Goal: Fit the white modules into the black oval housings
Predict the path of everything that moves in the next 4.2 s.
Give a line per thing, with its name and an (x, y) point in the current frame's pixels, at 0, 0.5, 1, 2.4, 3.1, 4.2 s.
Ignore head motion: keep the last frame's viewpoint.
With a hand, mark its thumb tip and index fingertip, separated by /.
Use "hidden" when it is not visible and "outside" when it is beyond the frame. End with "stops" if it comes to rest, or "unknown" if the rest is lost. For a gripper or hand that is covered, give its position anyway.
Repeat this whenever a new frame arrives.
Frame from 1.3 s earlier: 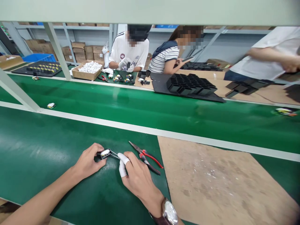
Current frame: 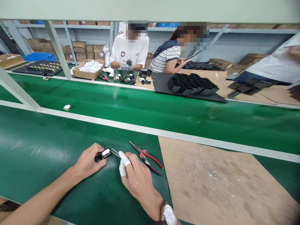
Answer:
black oval housing with white module: (104, 154) (104, 155) (104, 155) (107, 160) (107, 162) (94, 114)
metal tweezers: (116, 153) (115, 155) (118, 153) (120, 151) (120, 151) (123, 151)
left hand: (104, 156)/(104, 152) (103, 157)/(105, 153) (104, 156)/(105, 152) (108, 165)/(111, 159) (107, 165)/(108, 166) (96, 117)/(93, 112)
right hand: (126, 162)/(119, 153) (125, 163)/(118, 155) (127, 160)/(121, 150) (120, 162)/(115, 156) (117, 164)/(113, 155) (130, 161)/(127, 157)

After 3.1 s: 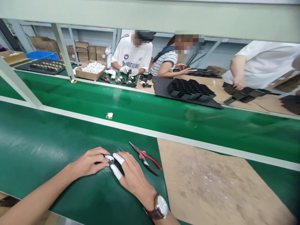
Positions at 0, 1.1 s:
black oval housing with white module: (108, 160) (96, 114)
left hand: (108, 164)/(109, 164) (98, 116)/(96, 112)
right hand: (118, 163)/(114, 154) (130, 161)/(127, 157)

